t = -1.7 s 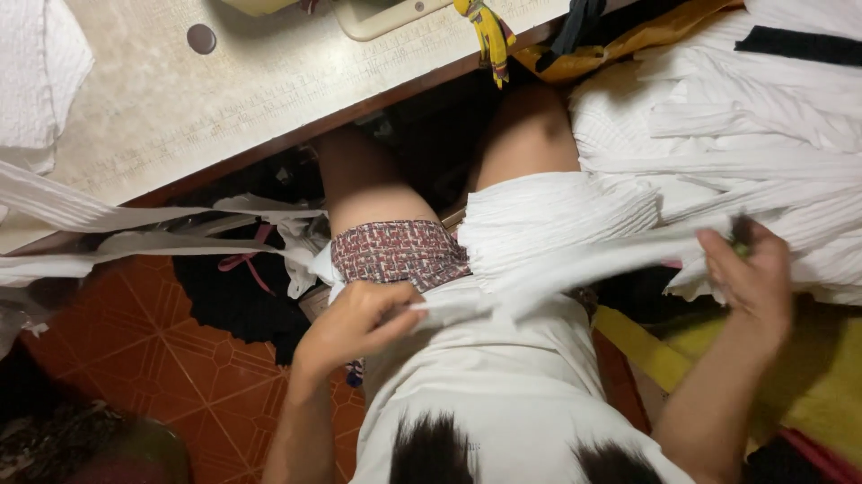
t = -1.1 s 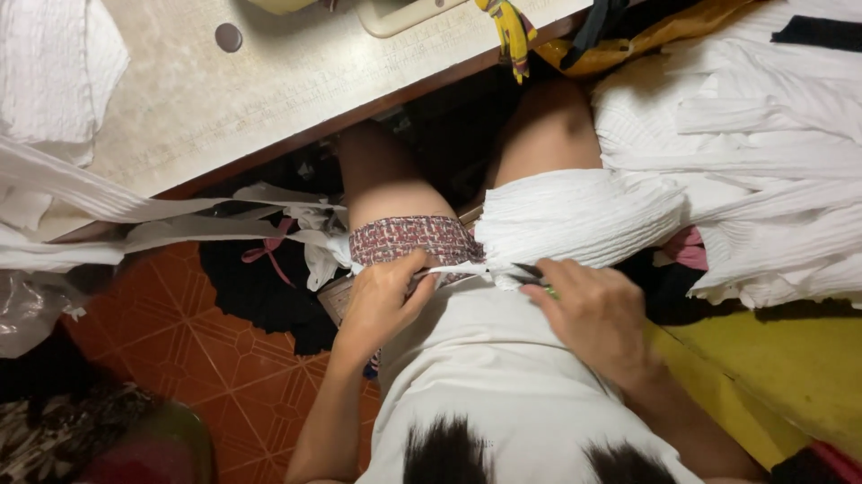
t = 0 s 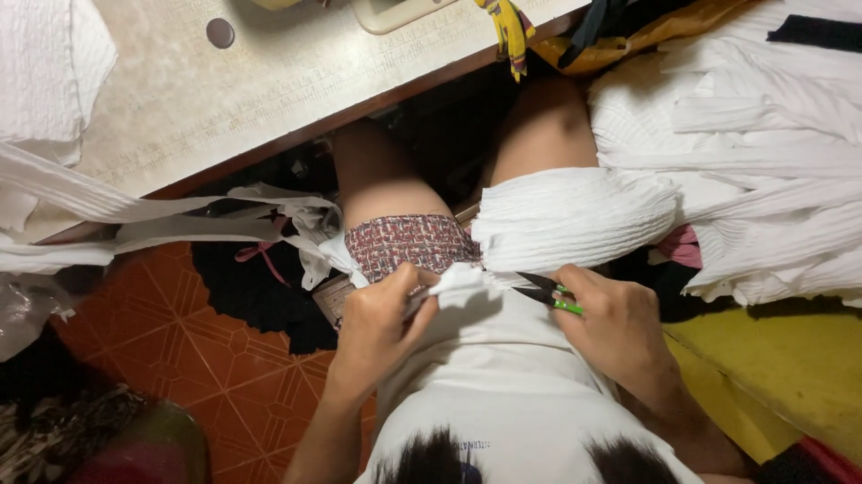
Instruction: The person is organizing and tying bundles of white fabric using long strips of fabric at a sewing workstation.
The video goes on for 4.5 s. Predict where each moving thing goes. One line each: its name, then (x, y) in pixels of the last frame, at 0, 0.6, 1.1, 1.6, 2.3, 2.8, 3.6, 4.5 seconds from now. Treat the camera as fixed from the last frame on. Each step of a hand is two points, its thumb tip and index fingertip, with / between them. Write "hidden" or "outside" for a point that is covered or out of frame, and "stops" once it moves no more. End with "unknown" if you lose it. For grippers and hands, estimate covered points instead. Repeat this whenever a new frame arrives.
green-handled thread snips: (550, 294) (527, 277) (543, 289) (833, 285) (699, 222) (708, 222) (692, 214) (541, 276)
long chain of white fabric strips: (455, 280) (457, 290) (467, 295) (450, 276) (435, 265) (441, 267) (440, 274) (459, 321)
left hand: (438, 301)/(432, 290) (453, 313)/(439, 300) (466, 318)/(452, 303) (427, 297)/(400, 304) (414, 262)/(415, 270) (419, 270)/(420, 280) (425, 273)/(422, 281) (450, 317)/(458, 317)
right hand: (549, 298)/(548, 282) (508, 287)/(528, 266) (513, 307)/(506, 277) (789, 253)/(805, 239) (674, 209)/(700, 215) (687, 213)/(690, 208) (659, 206)/(692, 189) (515, 279)/(523, 245)

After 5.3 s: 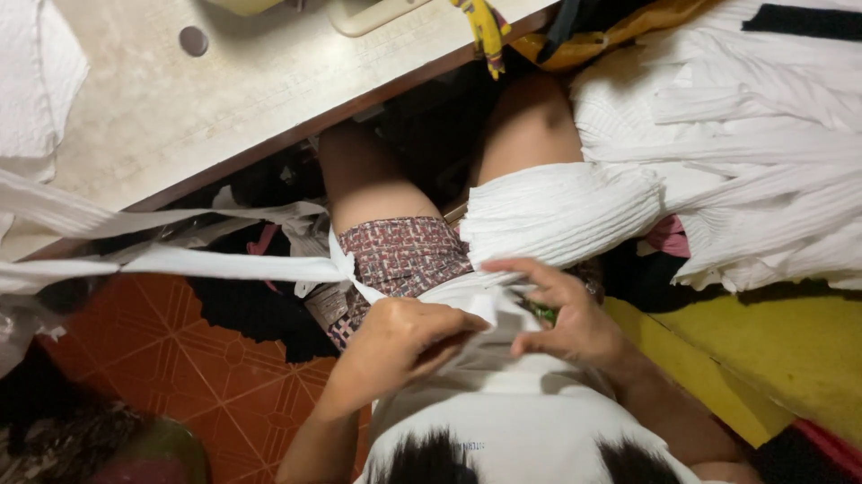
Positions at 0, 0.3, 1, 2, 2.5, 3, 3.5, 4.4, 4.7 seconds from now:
green-handled thread snips: (540, 309) (716, 311) (634, 233) (541, 273) (700, 273) (846, 273) (689, 205) (516, 277) (613, 312)
long chain of white fabric strips: (492, 316) (461, 333) (447, 276) (466, 285) (421, 244) (447, 315) (438, 283) (435, 293) (496, 336)
left hand: (467, 335)/(479, 330) (423, 341)/(424, 336) (456, 278)/(449, 280) (459, 291)/(458, 287) (240, 260)/(121, 245) (404, 331)/(405, 334) (410, 281)/(410, 296) (433, 305)/(443, 307) (454, 346)/(448, 342)
right hand: (515, 339)/(504, 274) (665, 327)/(673, 317) (601, 232)/(628, 207) (496, 272)/(498, 272) (794, 286)/(809, 286) (792, 248)/(815, 242) (661, 188)/(670, 194) (496, 286)/(500, 260) (557, 335)/(568, 325)

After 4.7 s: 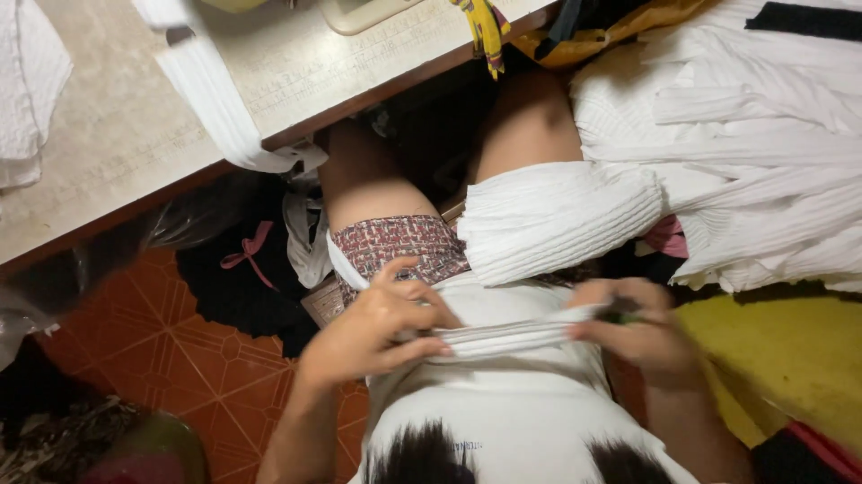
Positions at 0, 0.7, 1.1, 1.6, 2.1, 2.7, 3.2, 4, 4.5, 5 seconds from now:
green-handled thread snips: (617, 312) (709, 199) (696, 198) (503, 279) (745, 299) (712, 202) (670, 205) (551, 317) (733, 191) (518, 279)
long chain of white fabric strips: (498, 336) (444, 276) (448, 281) (446, 297) (514, 331) (473, 312) (447, 285) (496, 332) (449, 274) (460, 289)
left hand: (456, 348)/(450, 343) (424, 285)/(429, 290) (433, 275)/(428, 291) (440, 298)/(448, 300) (434, 346)/(440, 341) (440, 328)/(411, 343) (437, 278)/(440, 284) (482, 348)/(475, 343) (437, 275)/(426, 293) (451, 289)/(452, 291)
right hand: (560, 335)/(571, 325) (671, 195)/(693, 212) (652, 198)/(710, 172) (498, 294)/(506, 272) (699, 305)/(704, 298) (672, 201)/(685, 197) (631, 206)/(675, 181) (503, 334)/(513, 330) (688, 191)/(704, 190) (511, 292)/(521, 265)

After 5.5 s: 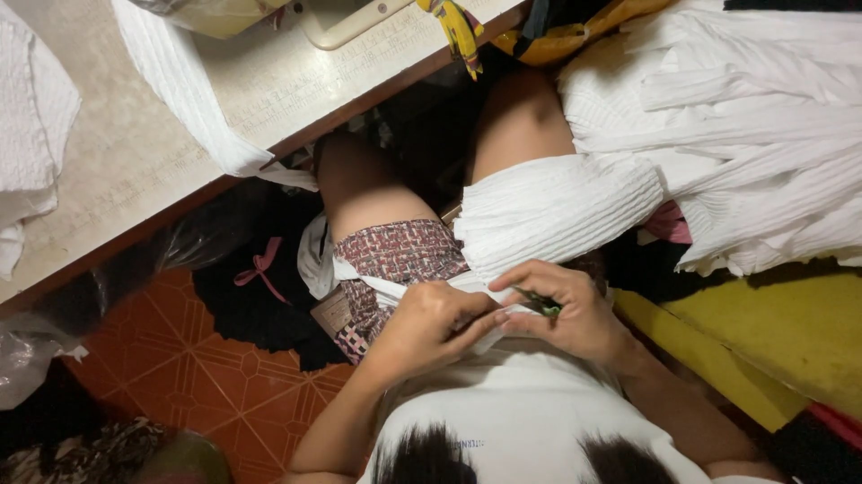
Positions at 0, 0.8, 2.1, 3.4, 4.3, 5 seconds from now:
green-handled thread snips: (536, 301) (689, 177) hidden (511, 280) (689, 181) (527, 292)
long chain of white fabric strips: (492, 312) (439, 281) (494, 341) (477, 307) (429, 283) (455, 297)
left hand: (500, 318)/(497, 320) (432, 277)/(425, 292) (403, 351)/(409, 349) (447, 321)/(469, 304) (409, 291)/(407, 289) (438, 316)/(437, 307)
right hand: (496, 327)/(501, 306) (648, 179)/(682, 175) unknown

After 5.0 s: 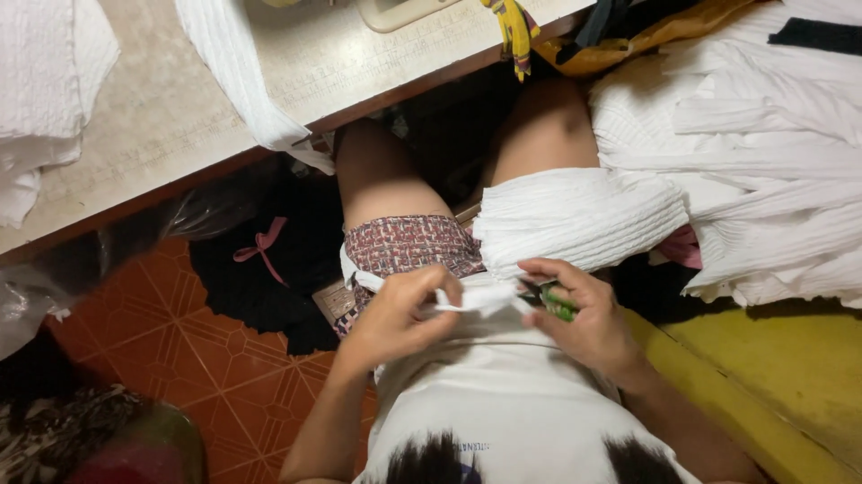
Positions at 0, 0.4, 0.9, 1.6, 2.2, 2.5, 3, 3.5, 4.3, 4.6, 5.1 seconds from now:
green-handled thread snips: (550, 300) (625, 252) (700, 205) (542, 278) (507, 267) (526, 261) (616, 220) (549, 197) (513, 138) (529, 132) (408, 176)
long chain of white fabric strips: (478, 297) (510, 336) (462, 276) (486, 277) (478, 280) (478, 263) (462, 261) (422, 264) (373, 227) (385, 241) (334, 315)
left hand: (460, 314)/(461, 305) (438, 347)/(432, 323) (456, 271)/(440, 281) (468, 267)/(460, 280) (471, 276)/(467, 288) (460, 261)/(455, 277) (408, 278)/(375, 284) (361, 295)/(360, 290) (307, 274)/(304, 281) (324, 293)/(304, 305) (292, 409)/(298, 406)
right hand: (521, 314)/(523, 278) (776, 385)/(780, 382) (676, 204)/(702, 199) (531, 297)/(536, 258) (508, 282)/(504, 264) (484, 285)/(496, 241) (576, 218)/(595, 228) (522, 205)/(548, 211) (489, 151)/(492, 151) (505, 143)/(504, 143) (392, 191)/(397, 201)

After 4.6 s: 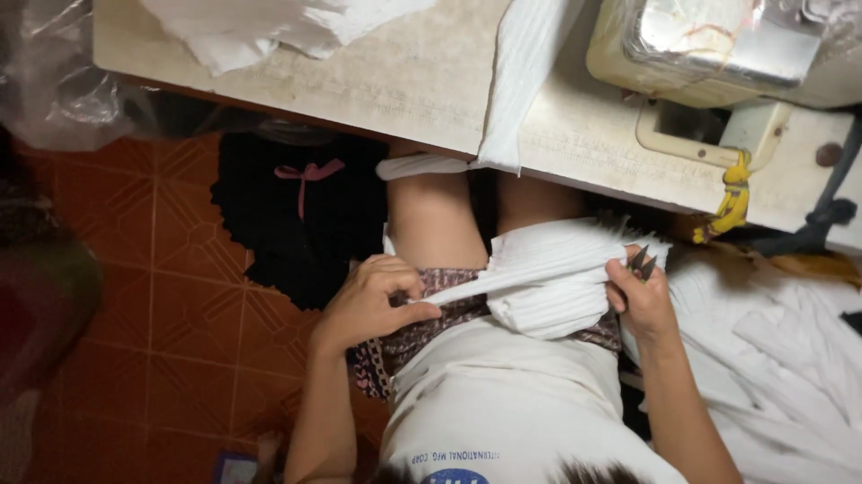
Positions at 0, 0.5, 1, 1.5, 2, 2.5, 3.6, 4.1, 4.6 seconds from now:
green-handled thread snips: (638, 266) (533, 241) (540, 225) (532, 233) (556, 242) (535, 246) (660, 226) (717, 275) (557, 283)
long chain of white fabric strips: (485, 282) (412, 320) (380, 286) (333, 362) (386, 280) (358, 303) (409, 329) (433, 384) (387, 354)
left hand: (439, 309)/(408, 306) (347, 390)/(350, 389) (291, 314)/(291, 310) (170, 437)/(203, 400) (370, 330)/(356, 298) (331, 327)/(334, 337) (385, 335)/(391, 337) (383, 405)/(391, 404) (383, 342)/(389, 343)
right hand: (613, 261)/(611, 259) (510, 243)/(508, 252) (513, 235)/(525, 238) (504, 235)/(519, 240) (526, 241)/(539, 249) (510, 247)/(512, 253) (629, 225)/(646, 229) (668, 264)/(671, 259) (529, 295)/(548, 261)

